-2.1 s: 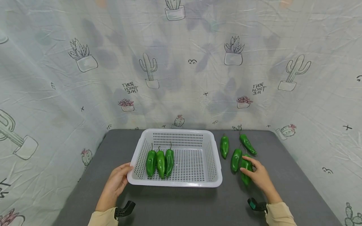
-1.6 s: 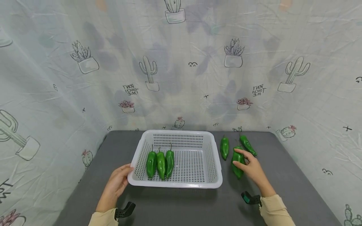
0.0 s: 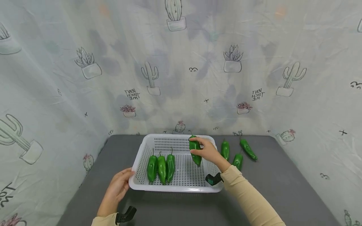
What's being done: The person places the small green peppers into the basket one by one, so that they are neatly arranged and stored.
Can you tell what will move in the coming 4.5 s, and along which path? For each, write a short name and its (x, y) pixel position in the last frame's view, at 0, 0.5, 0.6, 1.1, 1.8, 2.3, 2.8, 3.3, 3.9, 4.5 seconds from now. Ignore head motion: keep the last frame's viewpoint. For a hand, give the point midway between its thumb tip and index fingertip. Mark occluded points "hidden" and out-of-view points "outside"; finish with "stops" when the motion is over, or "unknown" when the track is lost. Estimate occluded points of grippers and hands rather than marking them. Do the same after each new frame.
small green pepper: (195, 151) (185, 156) (184, 158) (179, 164) (179, 166) stops
right hand: (188, 145) (178, 152) (176, 153) (171, 161) (171, 165) (170, 167) (170, 165) (173, 161) (184, 150) (206, 138)

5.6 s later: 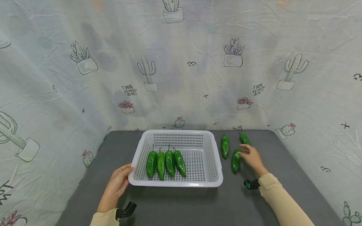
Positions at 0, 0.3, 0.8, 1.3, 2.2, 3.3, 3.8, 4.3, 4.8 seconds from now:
small green pepper: (236, 160) (237, 160) (235, 160) (234, 160) (234, 152) (226, 137) (214, 137) (200, 143) (192, 153)
right hand: (238, 150) (235, 155) (233, 156) (231, 155) (231, 148) (222, 134) (209, 133) (193, 139) (185, 149)

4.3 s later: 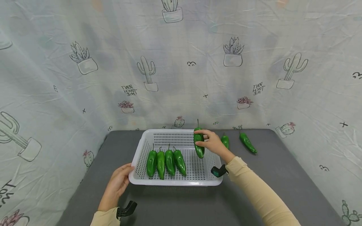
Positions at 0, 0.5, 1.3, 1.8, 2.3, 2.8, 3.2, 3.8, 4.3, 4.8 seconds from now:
small green pepper: (199, 143) (191, 152) (189, 160) (185, 163) (186, 163) stops
right hand: (193, 138) (185, 149) (182, 159) (180, 160) (179, 158) (182, 155) (190, 144) (218, 125) (243, 130) (250, 142)

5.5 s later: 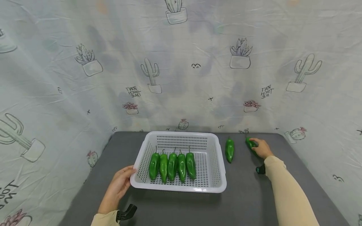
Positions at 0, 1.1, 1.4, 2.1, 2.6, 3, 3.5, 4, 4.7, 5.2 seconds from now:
small green pepper: (252, 146) (252, 152) (248, 149) (240, 144) (235, 142) (226, 140) (210, 142) (199, 148) (198, 160) (199, 164)
right hand: (251, 145) (247, 148) (244, 146) (236, 141) (232, 136) (223, 135) (206, 136) (194, 143) (193, 156) (193, 162)

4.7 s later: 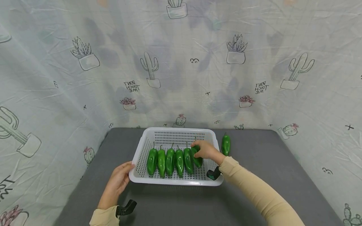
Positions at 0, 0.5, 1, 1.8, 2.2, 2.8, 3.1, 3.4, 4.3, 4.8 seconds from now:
right hand: (191, 152) (191, 158) (191, 158) (192, 155) (194, 146) (208, 129) (222, 127) (231, 133) (224, 141) (222, 143)

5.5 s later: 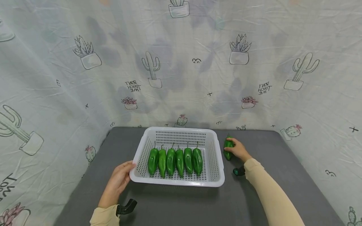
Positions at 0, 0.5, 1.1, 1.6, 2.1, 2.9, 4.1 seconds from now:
small green pepper: (228, 148) (229, 145) (229, 138) (226, 131) (213, 135) (202, 151) (204, 165)
right hand: (225, 144) (226, 141) (227, 133) (224, 127) (209, 131) (197, 148) (199, 163)

